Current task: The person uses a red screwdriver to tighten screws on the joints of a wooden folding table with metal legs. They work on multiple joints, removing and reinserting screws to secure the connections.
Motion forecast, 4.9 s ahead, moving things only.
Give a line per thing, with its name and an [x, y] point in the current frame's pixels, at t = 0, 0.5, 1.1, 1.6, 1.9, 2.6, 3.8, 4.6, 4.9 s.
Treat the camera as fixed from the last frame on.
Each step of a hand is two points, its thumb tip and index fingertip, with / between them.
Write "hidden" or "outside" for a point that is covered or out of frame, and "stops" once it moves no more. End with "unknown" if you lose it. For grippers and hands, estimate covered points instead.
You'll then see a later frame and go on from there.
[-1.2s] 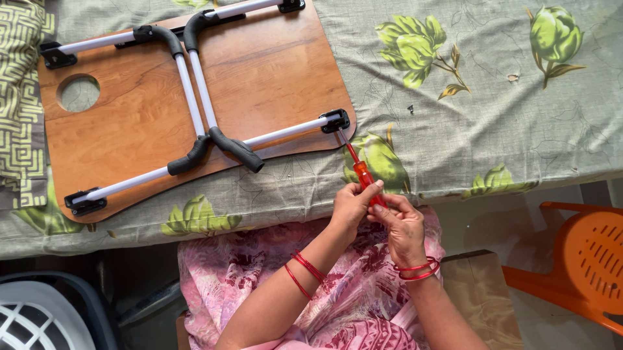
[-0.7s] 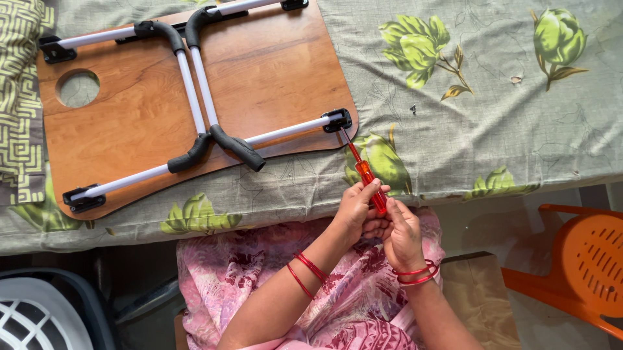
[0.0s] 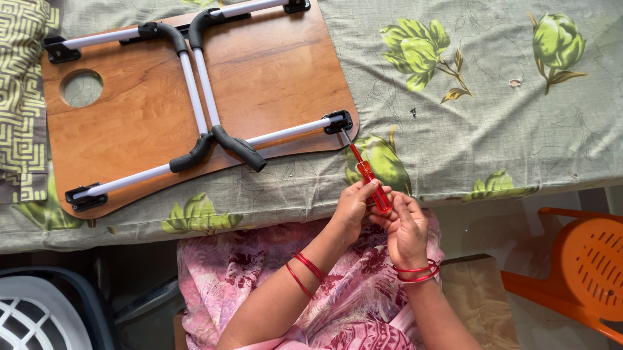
red screwdriver: [365, 171] [364, 172] [364, 173] [361, 175] [365, 181] [325, 173] stops
left hand: [374, 180]/[380, 185] [379, 184]/[374, 190] [375, 182]/[383, 190] [378, 187]/[378, 192] [379, 195]/[381, 202] [339, 187]/[343, 187] [336, 189]/[338, 190] stops
right hand: [399, 200]/[389, 195] [384, 208]/[385, 198] [395, 202]/[380, 201] [387, 208]/[386, 201] [388, 212]/[381, 206] [356, 168]/[357, 165] [340, 134]/[345, 135] [341, 133]/[345, 139] [341, 137]/[348, 140]

